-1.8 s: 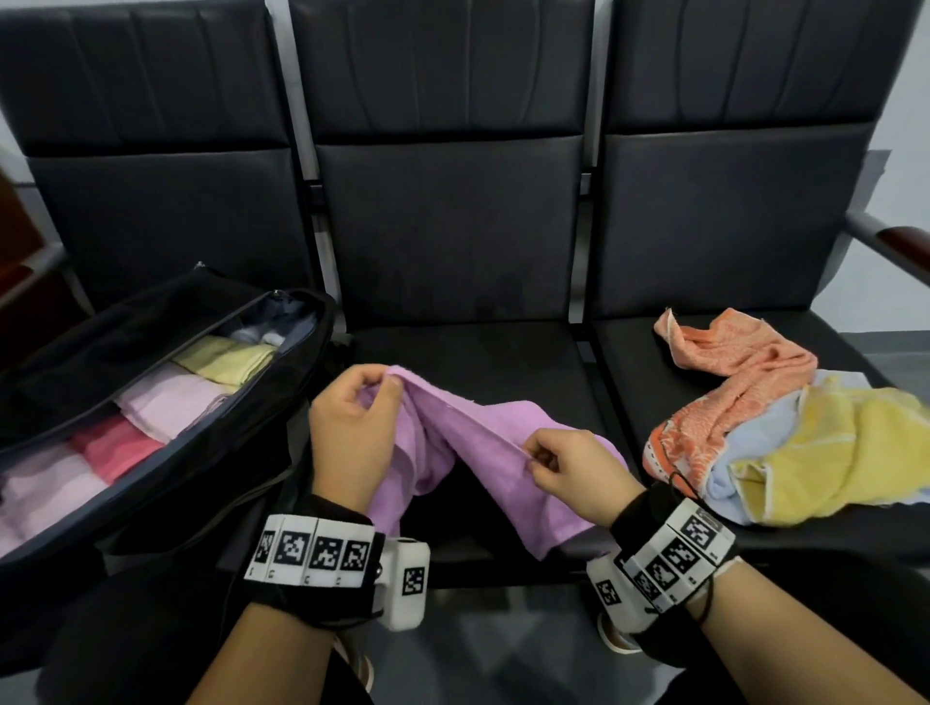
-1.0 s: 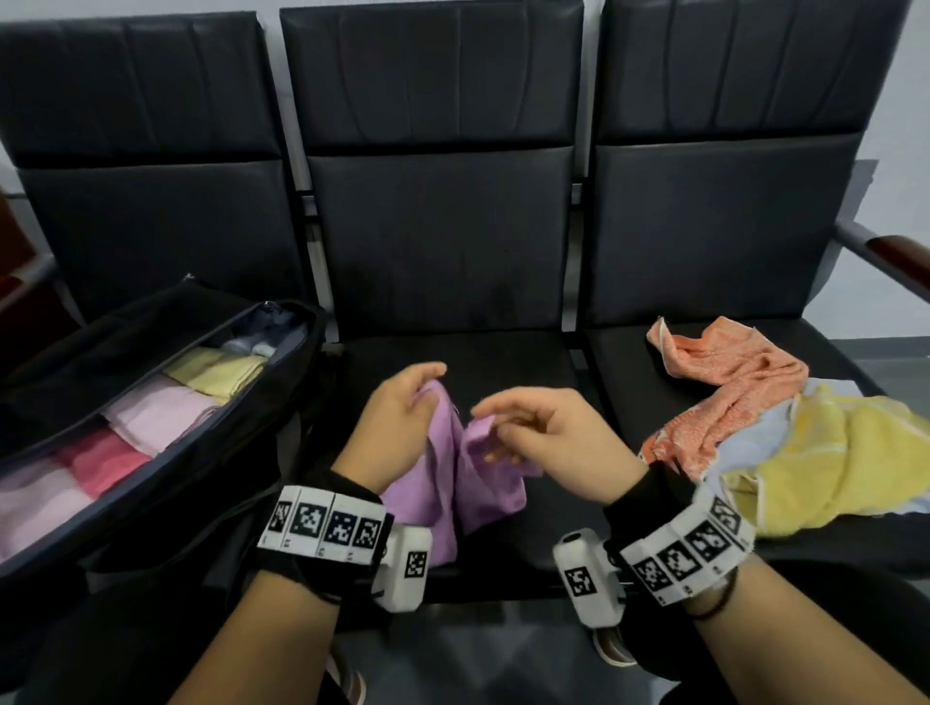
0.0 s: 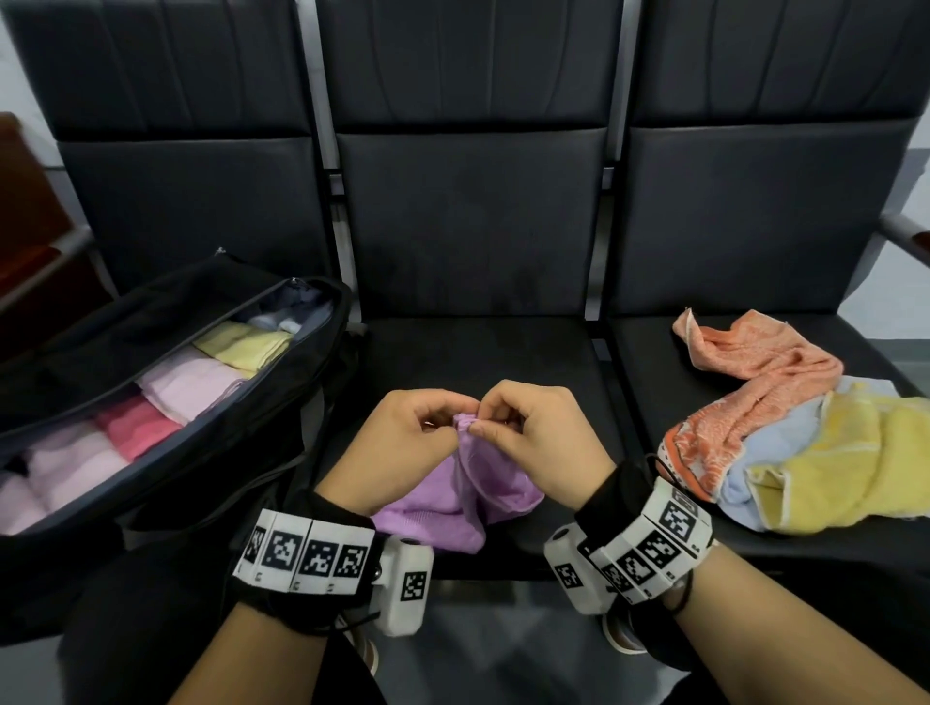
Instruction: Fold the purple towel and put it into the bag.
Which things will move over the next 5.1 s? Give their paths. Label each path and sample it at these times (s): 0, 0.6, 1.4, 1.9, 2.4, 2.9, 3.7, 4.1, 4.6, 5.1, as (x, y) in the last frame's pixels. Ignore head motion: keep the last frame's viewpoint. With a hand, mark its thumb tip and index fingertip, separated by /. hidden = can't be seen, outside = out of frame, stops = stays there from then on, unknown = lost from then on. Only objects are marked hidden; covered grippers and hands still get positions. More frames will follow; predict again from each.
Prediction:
purple towel: (462, 487) (461, 480) (425, 438) (420, 424) (439, 375) (454, 407) (476, 385) (476, 461) (475, 449) (474, 451)
left hand: (469, 429)/(488, 415) (451, 418)/(470, 405) (311, 347)/(330, 324) (252, 333)/(269, 310) (223, 304)/(244, 286) (231, 285)/(253, 273) (311, 376)/(330, 371) (324, 451)/(343, 445) (346, 414)/(363, 405) (361, 407)/(366, 390)
right hand: (466, 427)/(478, 426) (491, 457)/(498, 459) (554, 456)/(552, 461) (589, 400)/(587, 400) (635, 283)/(638, 284) (670, 248)/(664, 252) (629, 381)/(627, 383) (613, 438)/(614, 444) (589, 387)/(585, 388) (571, 390)/(573, 387)

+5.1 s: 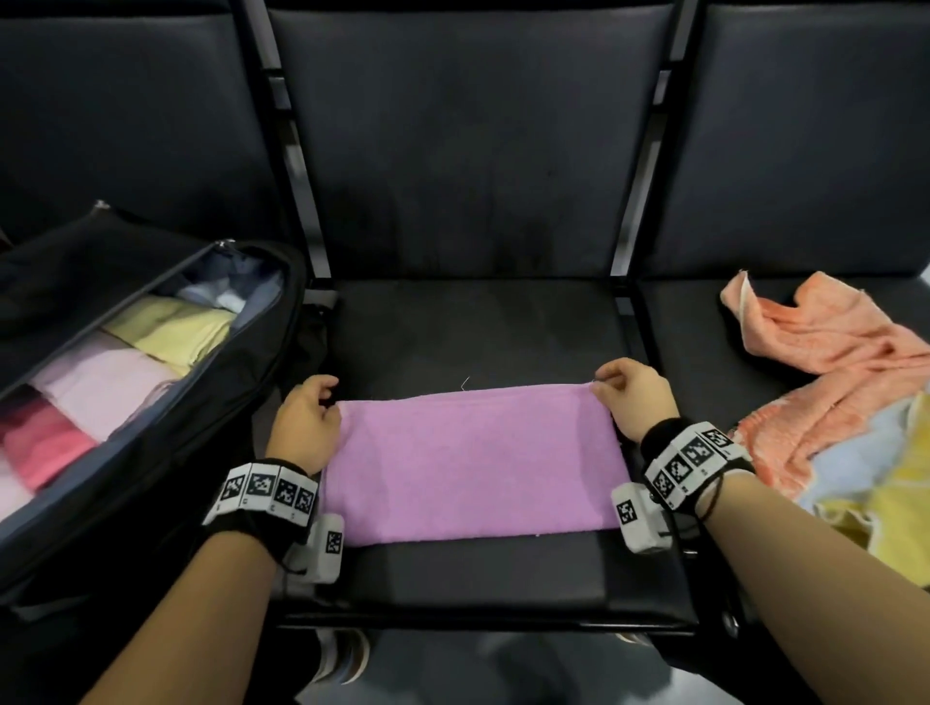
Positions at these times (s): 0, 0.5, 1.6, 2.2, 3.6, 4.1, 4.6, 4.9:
purple towel: (472, 464) (478, 486) (433, 521) (438, 534) (436, 503) (453, 524) (463, 522) (464, 521)
left hand: (330, 410)/(335, 385) (334, 489)/(354, 473) (389, 487)/(396, 479) (380, 518)/(394, 477) (404, 529)/(417, 520) (405, 516)/(393, 510) (414, 486)/(397, 499) (412, 482)/(391, 503)
right hand: (594, 386)/(597, 381) (606, 468)/(614, 471) (442, 493)/(441, 457) (483, 530)/(456, 509) (519, 546)/(493, 526) (522, 487)/(524, 474) (529, 479)/(542, 469) (524, 480)/(524, 466)

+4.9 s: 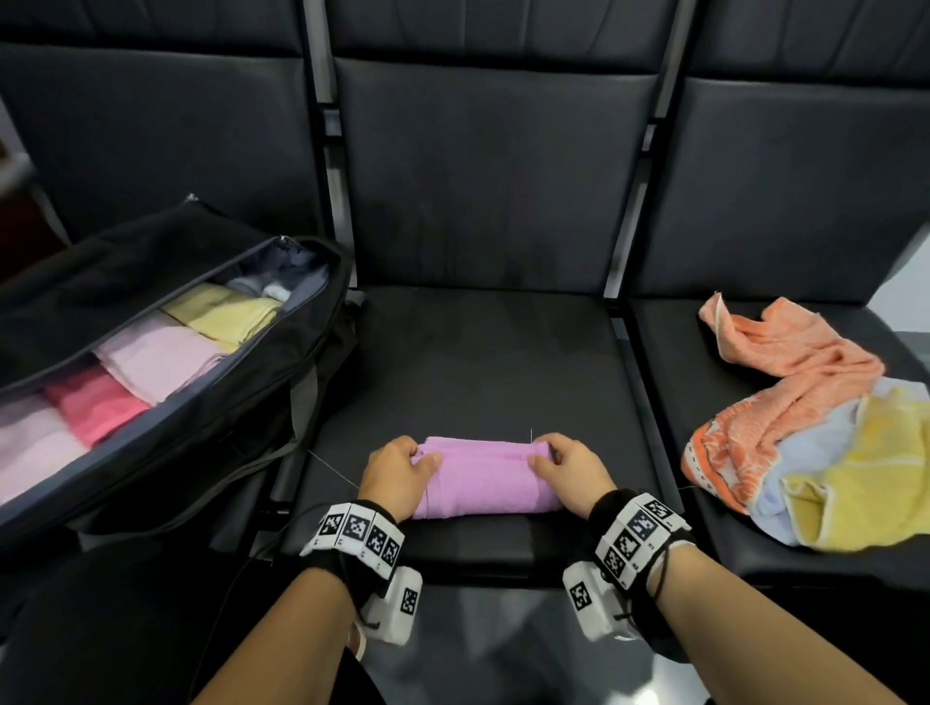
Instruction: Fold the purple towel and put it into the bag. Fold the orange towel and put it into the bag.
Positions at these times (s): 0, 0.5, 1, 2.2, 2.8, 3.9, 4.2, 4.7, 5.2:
purple towel: (484, 477) (485, 495) (490, 470) (278, 335) (104, 384) (93, 399) stops
orange towel: (785, 388) (785, 388) (785, 388) (785, 388) (785, 388) (785, 388) (785, 388) (785, 389) (754, 369)
left hand: (432, 454)/(414, 470) (431, 475)/(428, 471) (499, 489)/(500, 448) (128, 295)/(130, 254) outside (398, 321)/(413, 312) (671, 371)/(685, 367) (751, 490)/(728, 460) (716, 321)/(740, 324)
right hand: (531, 457)/(531, 447) (537, 472)/(541, 468) (486, 435)/(468, 412) (256, 310)/(249, 287) (52, 361)/(58, 344) (491, 343)/(483, 312) (780, 412)/(768, 378) (774, 464)/(759, 430) (783, 426)/(796, 381)

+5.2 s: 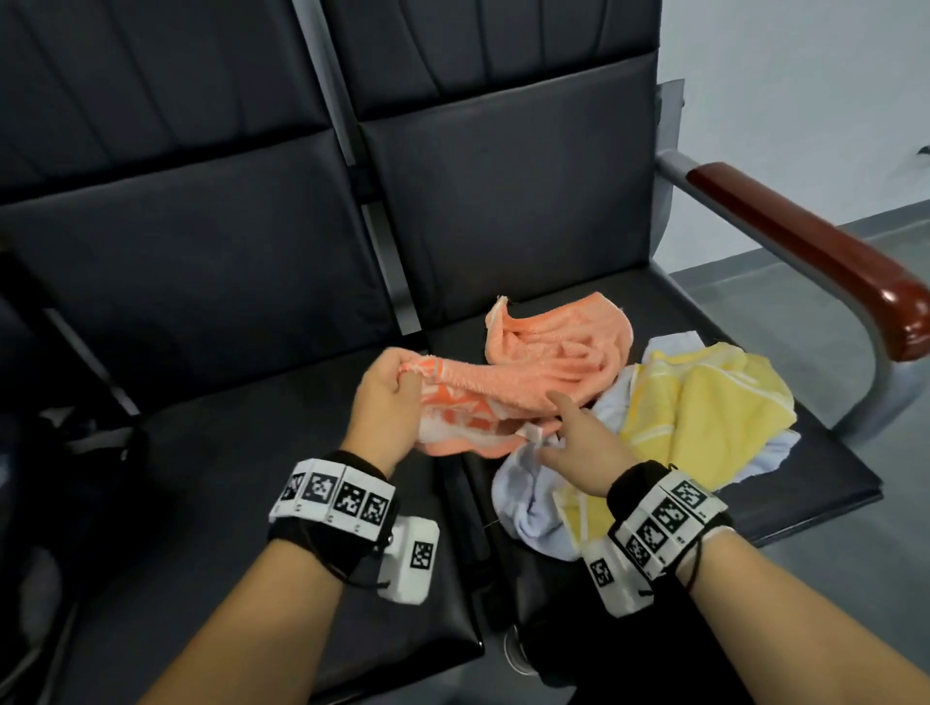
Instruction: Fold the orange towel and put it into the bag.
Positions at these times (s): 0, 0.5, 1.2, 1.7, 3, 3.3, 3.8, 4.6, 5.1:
orange towel: (526, 378) (426, 433) (270, 525) (178, 552) (227, 560) (208, 567) (119, 531) (152, 634) (148, 658)
left hand: (407, 375)/(429, 372) (269, 435)/(273, 455) outside outside outside outside outside (3, 608)/outside outside/(4, 653)
right hand: (534, 442)/(544, 388) (292, 458)/(272, 397) (98, 598)/(64, 602) (272, 519)/(260, 535) (277, 572)/(275, 570) (277, 526)/(259, 534) (149, 492)/(121, 480) outside outside/(8, 656)

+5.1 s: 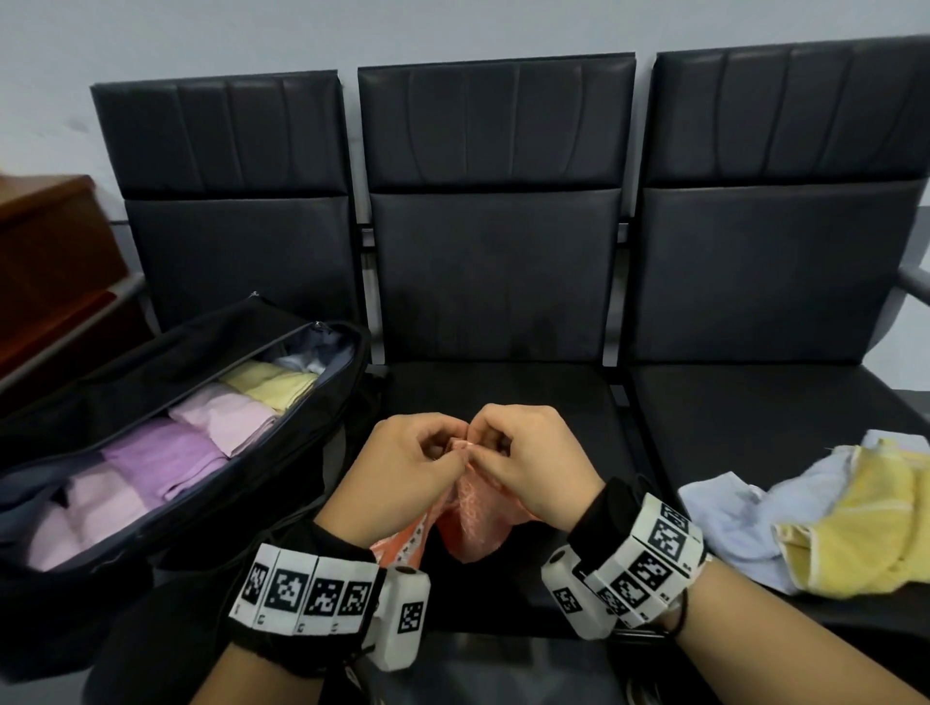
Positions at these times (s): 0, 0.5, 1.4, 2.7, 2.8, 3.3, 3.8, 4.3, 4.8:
orange towel: (468, 512) (460, 498) (437, 421) (481, 349) (480, 398) (484, 524) (485, 509) (484, 513) (532, 517)
left hand: (465, 452)/(487, 443) (429, 414)/(445, 402) (288, 301)/(302, 283) (313, 340)/(330, 332) (331, 395)/(346, 387) (350, 513)/(362, 511) (375, 462)/(383, 460) (374, 509)/(384, 502) (422, 518)/(434, 511)
right hand: (458, 451)/(473, 449) (499, 494)/(508, 496) (595, 377)/(584, 379) (648, 337)/(645, 334) (632, 396)/(632, 396) (610, 489)/(614, 493) (586, 435)/(583, 435) (577, 491)/(586, 478) (631, 491)/(628, 488)

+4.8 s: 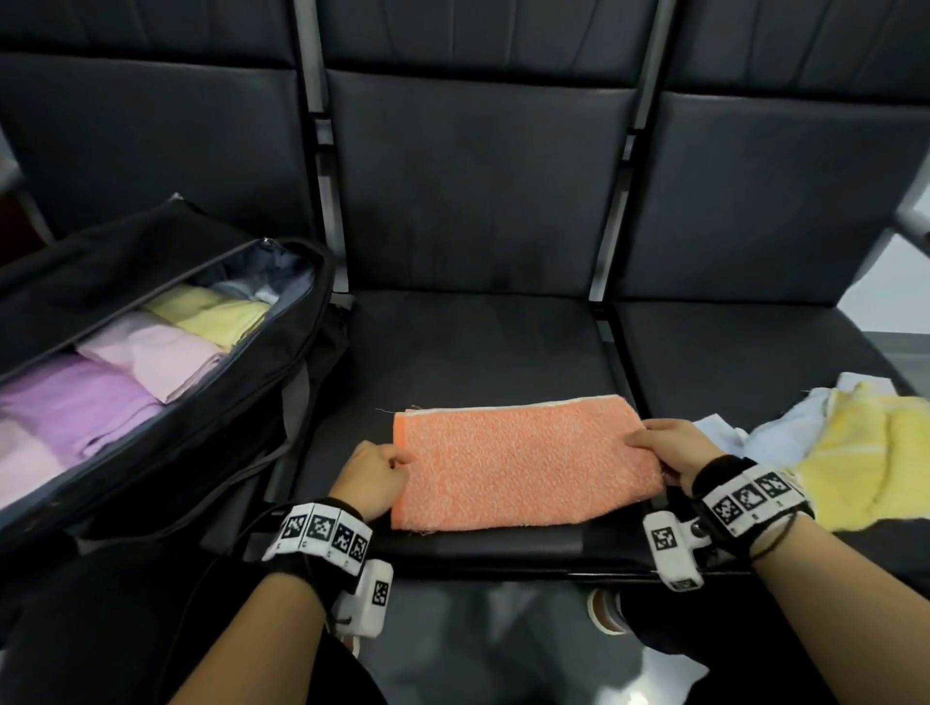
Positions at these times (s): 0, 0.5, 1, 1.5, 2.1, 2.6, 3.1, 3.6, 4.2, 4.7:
orange towel: (520, 464) (454, 460) (453, 460) (454, 458) (455, 452) (463, 448) (480, 470) (478, 475) (469, 460) (333, 380)
left hand: (401, 467)/(413, 458) (408, 440)/(422, 446) (407, 469)/(411, 423) (406, 471)/(426, 453) (426, 492)/(435, 478) (415, 491)/(412, 478) (434, 464)/(425, 472) (427, 468)/(418, 459) (468, 472)/(455, 398) (339, 370)/(330, 336)
right hand: (624, 437)/(619, 433) (448, 448)/(433, 434) (472, 483)/(461, 459) (493, 524)/(460, 508) (489, 502)/(470, 478) (510, 483)/(509, 469) (519, 453)/(528, 448) (509, 463)/(527, 469) (480, 438)/(502, 403) (323, 381)/(333, 345)

